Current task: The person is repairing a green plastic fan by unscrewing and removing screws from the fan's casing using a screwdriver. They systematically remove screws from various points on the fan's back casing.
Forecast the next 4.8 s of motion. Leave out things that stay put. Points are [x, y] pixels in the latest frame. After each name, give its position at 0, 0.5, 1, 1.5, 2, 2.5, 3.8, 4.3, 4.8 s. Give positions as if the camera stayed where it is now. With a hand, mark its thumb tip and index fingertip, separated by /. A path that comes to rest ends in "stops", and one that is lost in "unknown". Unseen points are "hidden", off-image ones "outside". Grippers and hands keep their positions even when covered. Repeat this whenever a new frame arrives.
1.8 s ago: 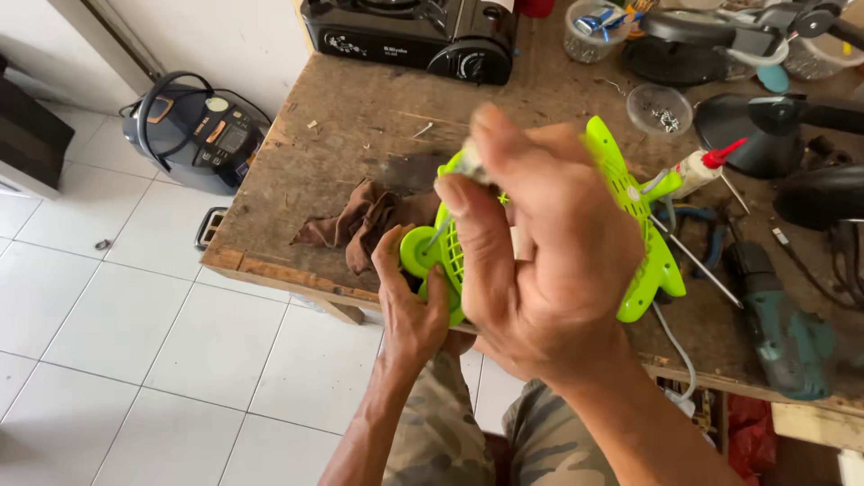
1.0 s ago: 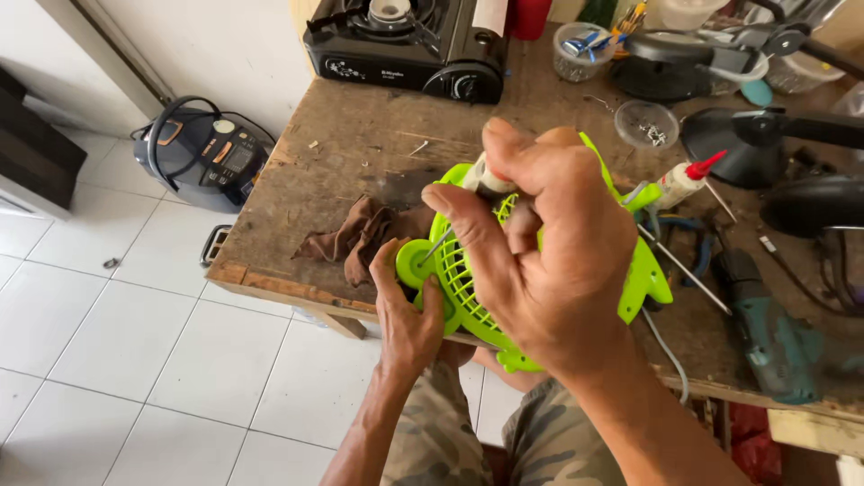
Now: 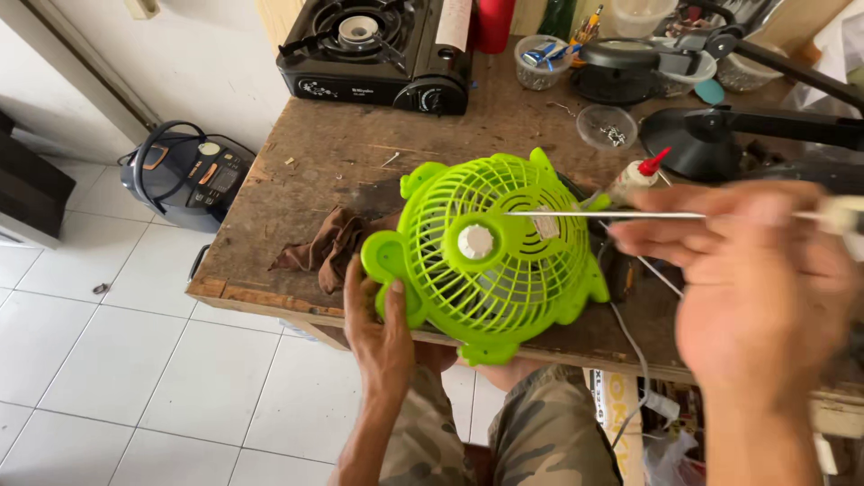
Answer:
green frog-shaped plastic fan: [491, 251] [486, 209] [484, 155] [454, 150] [479, 192] [458, 263] [453, 261] [477, 230] [471, 234]
long screwdriver with grey, cream and orange handle: [756, 216] [850, 329] [802, 372] [767, 378] outside outside [758, 118] [758, 118] [782, 108]
left hand: [394, 287]/[354, 257] [379, 154]/[362, 135] [460, 82]/[452, 25] [351, 164]/[353, 177] [356, 156]/[372, 185] [357, 217]/[381, 242] [357, 238]/[346, 219] [372, 211]/[364, 199] [361, 205]/[347, 189]
right hand: [760, 201]/[706, 213] outside/[794, 300] [796, 354]/[731, 332] [754, 356]/[703, 340] [833, 326]/[814, 312] [835, 162]/[831, 160] [721, 113]/[712, 116] [722, 113]/[713, 115] [741, 99]/[731, 104]

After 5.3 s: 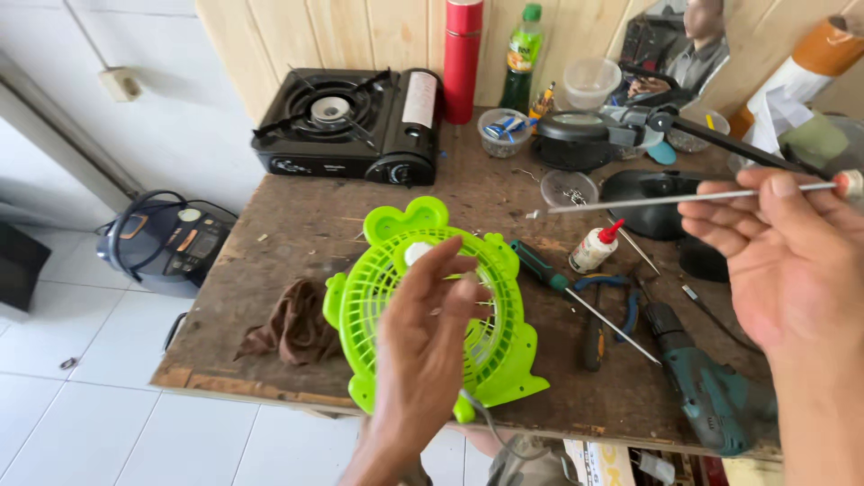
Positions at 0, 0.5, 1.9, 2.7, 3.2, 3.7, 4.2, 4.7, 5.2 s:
long screwdriver with grey, cream and orange handle: [769, 192] [773, 282] [490, 422] [468, 432] [460, 431] [459, 423] [397, 431] [354, 442] [378, 451]
small metal screw: [535, 213] [484, 310] [349, 434] [357, 440] [358, 440] hidden hidden hidden hidden
left hand: [464, 283]/[465, 246] [476, 314]/[483, 313] [379, 433]/[371, 413] [390, 434]/[376, 427] [390, 436]/[376, 427] [402, 436]/[387, 413] [392, 430]/[399, 420] [409, 437]/[378, 406] [405, 434]/[390, 428]
right hand: [769, 182]/[738, 180] [748, 277]/[709, 264] [405, 438]/[405, 425] [397, 448]/[399, 437] [390, 448]/[396, 437] [380, 446]/[373, 415] [369, 460]/[412, 357] [393, 464]/[371, 427] [371, 455]/[401, 424]

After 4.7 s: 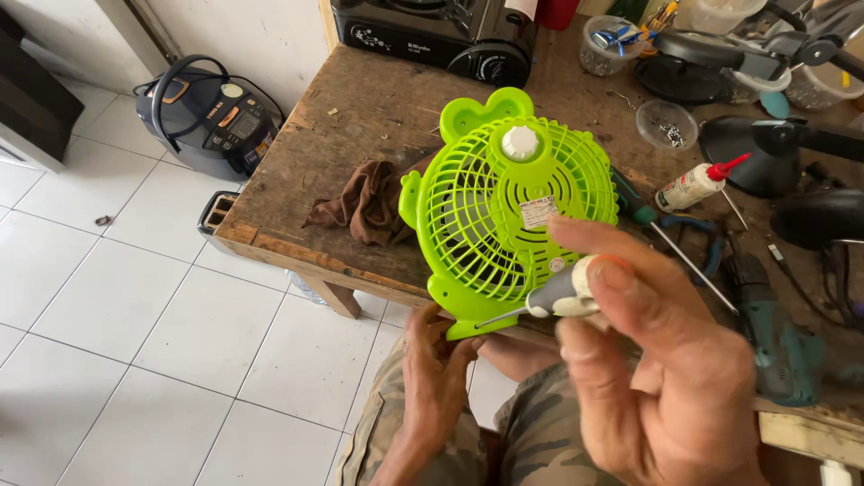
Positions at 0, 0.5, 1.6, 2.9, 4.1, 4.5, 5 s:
long screwdriver with grey, cream and orange handle: [547, 300] [558, 318] [553, 332] [560, 335] [564, 316] [593, 319] [741, 366]
left hand: [479, 342]/[449, 308] [472, 339]/[457, 331] [468, 339]/[454, 337] [462, 339]/[454, 334] [460, 338]/[455, 329] [450, 341]/[449, 323] [418, 316]/[420, 293]
right hand: [583, 331]/[588, 282] [539, 323]/[601, 291] [581, 352]/[566, 317] [536, 347]/[585, 330] [573, 343]/[579, 296] [555, 337]/[616, 320] [595, 317]/[568, 299]

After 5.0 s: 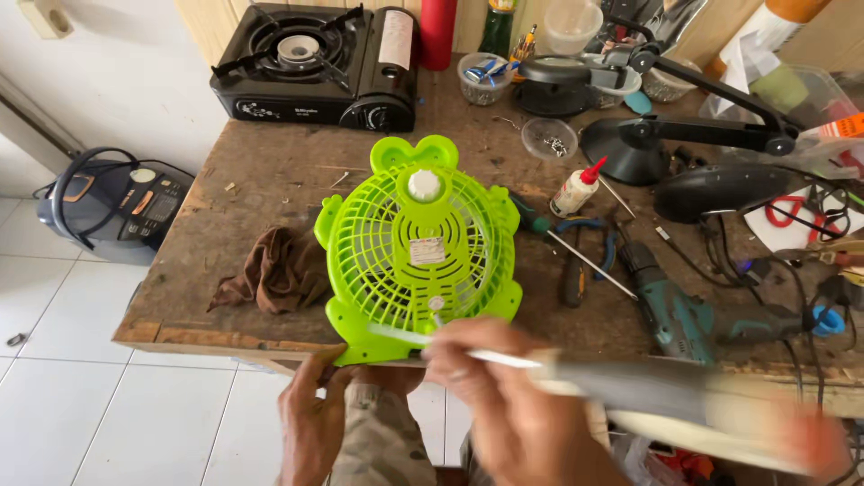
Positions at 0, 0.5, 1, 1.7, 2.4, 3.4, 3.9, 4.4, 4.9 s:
green frog-shaped plastic fan: [421, 254] [421, 261] [415, 275] [415, 275] [415, 275] [421, 250] [429, 242] [424, 249] [424, 249]
long screwdriver with grey, cream and orange handle: [581, 375] [798, 171] [690, 114] [680, 114] [665, 119] [723, 183] [749, 261] [730, 331] [727, 354]
small metal screw: hidden hidden hidden hidden [560, 141] [507, 211] [510, 276] [497, 331] [497, 362]
left hand: [347, 374]/[345, 350] [318, 337]/[305, 305] [303, 370]/[277, 342] [319, 381]/[295, 352] unknown
right hand: [451, 359]/[434, 343] [729, 145]/[724, 142] [640, 116]/[632, 118] [627, 118]/[621, 122] [616, 125]/[610, 128] [692, 185]/[669, 185] [715, 263]/[686, 256] [692, 332]/[669, 322] [680, 357]/[653, 350]

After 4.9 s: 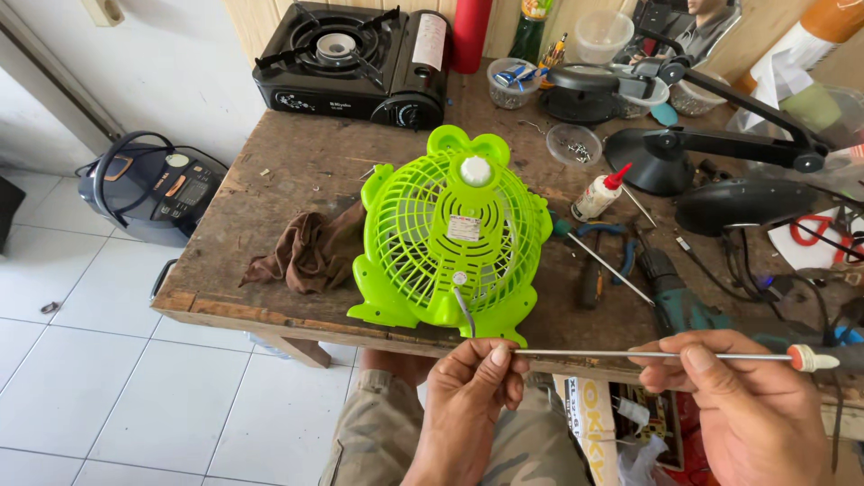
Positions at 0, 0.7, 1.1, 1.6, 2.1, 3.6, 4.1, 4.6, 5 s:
long screwdriver with grey, cream and orange handle: [743, 356] [784, 354] [705, 360] [675, 347] [634, 304] [633, 319] [633, 322] [626, 315] [629, 322]
small metal screw: [513, 351] [524, 380] [512, 338] [508, 334] [519, 330] hidden hidden hidden hidden
left hand: [504, 351]/[512, 351] [520, 379]/[527, 383] [497, 314]/[487, 267] [489, 294]/[512, 256] [500, 324]/[529, 284] [494, 356]/[457, 333] [495, 350]/[467, 334] [482, 342]/[465, 337] [481, 344]/[467, 341]
right hand: [696, 357]/[669, 350] [636, 370]/[609, 367] [587, 353]/[573, 344] [559, 341]/[553, 333] [542, 322]/[550, 330] [644, 314]/[730, 286] [663, 326]/[716, 298] [680, 329]/[728, 283] [660, 327]/[734, 296]

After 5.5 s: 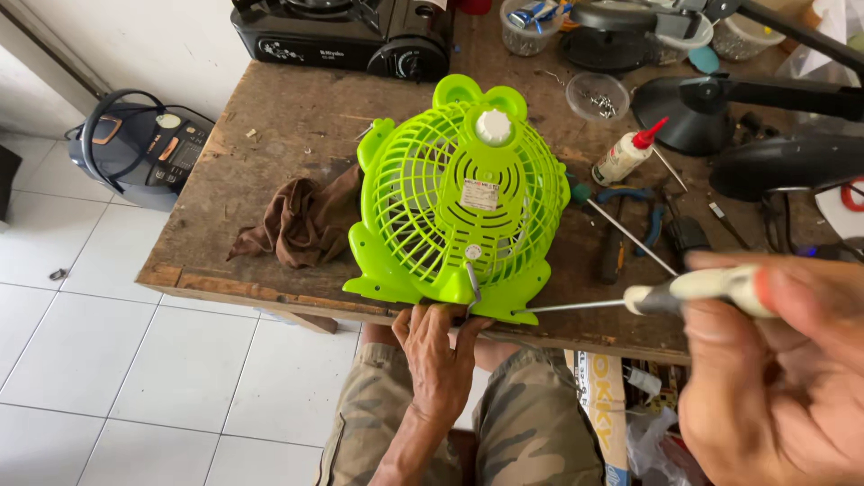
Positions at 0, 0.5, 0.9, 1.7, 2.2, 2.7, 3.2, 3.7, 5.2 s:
long screwdriver with grey, cream and orange handle: [653, 298] [634, 295] [653, 298] [651, 295] [651, 286] [664, 302] [798, 361] [846, 139] [805, 76]
left hand: [485, 321]/[466, 324] [484, 321]/[466, 325] [485, 320]/[466, 323] [484, 322]/[464, 326] [484, 321]/[463, 323] [482, 320]/[466, 319] [450, 297]/[418, 299] [403, 275]/[376, 260] [412, 295]/[373, 265]
right hand: [714, 313]/[774, 284] [687, 298]/[734, 256] [658, 290]/[758, 270] [702, 300]/[737, 278] [715, 319]/[749, 257] [673, 287]/[777, 266] [646, 310]/[619, 305] [750, 115]/[738, 113] [707, 72]/[701, 76]

